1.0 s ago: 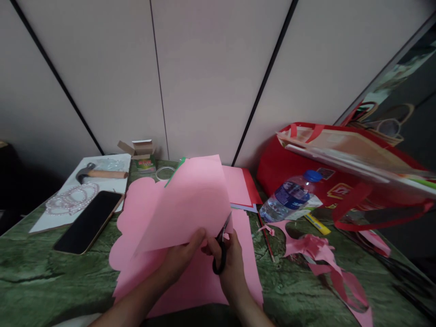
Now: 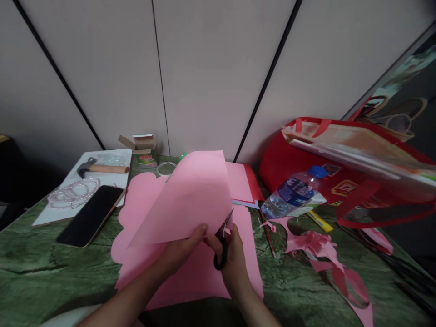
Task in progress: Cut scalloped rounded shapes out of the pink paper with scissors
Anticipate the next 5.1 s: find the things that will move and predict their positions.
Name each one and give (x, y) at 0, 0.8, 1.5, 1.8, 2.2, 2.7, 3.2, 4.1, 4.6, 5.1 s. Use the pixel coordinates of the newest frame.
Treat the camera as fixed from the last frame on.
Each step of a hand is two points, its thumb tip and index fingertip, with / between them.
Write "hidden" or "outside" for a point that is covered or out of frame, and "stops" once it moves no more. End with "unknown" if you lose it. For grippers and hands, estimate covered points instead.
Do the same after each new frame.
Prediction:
left hand: (202, 224)/(208, 230) (202, 224)/(207, 231) (201, 223)/(205, 235) (200, 223)/(204, 238) (199, 222)/(204, 235) (203, 223)/(204, 236) (202, 224)/(205, 229) (203, 224)/(204, 225) stops
right hand: (208, 233)/(217, 227) (209, 230)/(221, 233) (211, 231)/(219, 230) (211, 231)/(219, 231) (211, 230)/(218, 230) (207, 234)/(211, 234) (208, 234)/(214, 229) (207, 233)/(215, 231) stops

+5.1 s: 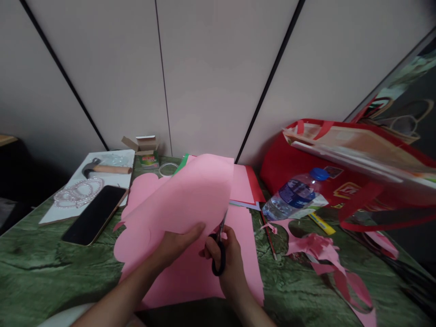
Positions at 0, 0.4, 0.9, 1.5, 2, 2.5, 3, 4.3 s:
left hand: (201, 222)/(203, 225) (200, 222)/(203, 230) (198, 220)/(200, 220) (205, 226)/(205, 221) (204, 226)/(206, 224) (207, 227)/(204, 230) (205, 226)/(202, 225) (202, 223)/(199, 235)

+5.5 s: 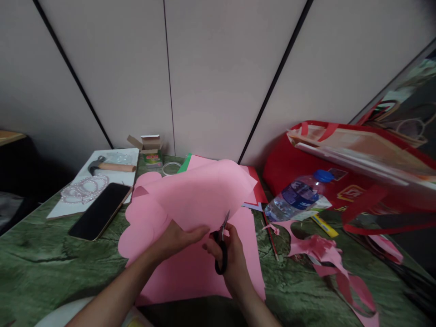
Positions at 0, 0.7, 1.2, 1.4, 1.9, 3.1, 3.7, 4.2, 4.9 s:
black-handled scissors: (222, 243) (221, 242) (221, 243) (221, 243) (221, 243) (220, 244) (214, 245) (219, 239) (236, 227)
left hand: (206, 228)/(206, 220) (204, 227)/(200, 229) (204, 225)/(200, 225) (204, 225)/(200, 225) (202, 223)/(199, 221) (200, 215)/(195, 219) (203, 213)/(208, 204) (203, 212)/(198, 221) (216, 260)/(219, 237)
right hand: (207, 238)/(219, 230) (208, 237)/(220, 231) (207, 236)/(220, 230) (208, 236)/(220, 230) (208, 237)/(220, 231) (206, 238)/(218, 234) (201, 240)/(212, 234) (211, 228)/(213, 221) (226, 221)/(229, 213)

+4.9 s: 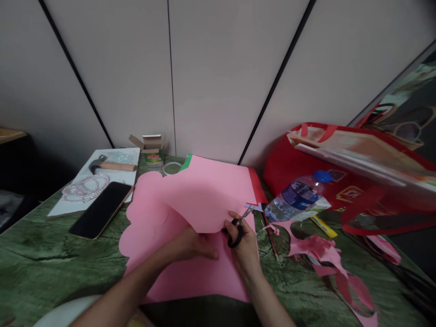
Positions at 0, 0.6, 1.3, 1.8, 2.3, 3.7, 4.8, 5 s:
black-handled scissors: (236, 226) (243, 225) (226, 239) (231, 237) stops
pink paper sheet: (207, 200) (202, 197) (202, 191) (210, 199) (212, 200) (211, 195) stops
left hand: (217, 258)/(220, 236) (198, 204)/(201, 197) (195, 200)/(197, 189) (203, 211)/(208, 206) (205, 213)/(208, 206) (204, 213)/(204, 198) (202, 211)/(203, 202) (201, 210)/(202, 202)
right hand: (227, 221)/(230, 212) (230, 219)/(234, 212) (216, 238)/(217, 209) (218, 237)/(216, 230) (217, 239)/(221, 236) (218, 236)/(221, 234) stops

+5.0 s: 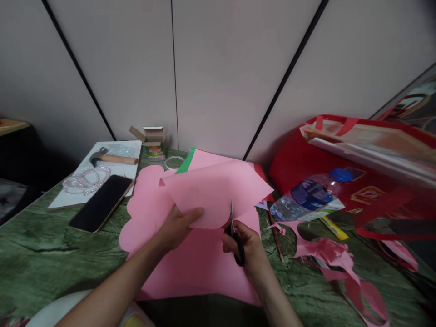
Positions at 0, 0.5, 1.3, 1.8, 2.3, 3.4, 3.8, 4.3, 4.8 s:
right hand: (220, 236)/(222, 230) (220, 235)/(221, 231) (219, 237)/(221, 234) (218, 238)/(220, 235) (218, 238)/(220, 236) (218, 239)/(223, 231) (217, 239)/(223, 236) (218, 240)/(224, 235) (218, 242)/(224, 240)

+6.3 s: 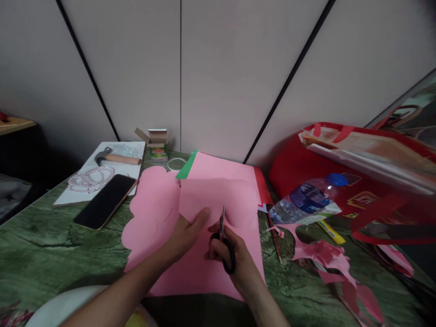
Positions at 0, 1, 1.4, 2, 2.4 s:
left hand: (207, 209)/(209, 207) (213, 218)/(215, 212) (213, 220)/(214, 227) (214, 221)/(214, 231) (214, 221)/(214, 232)

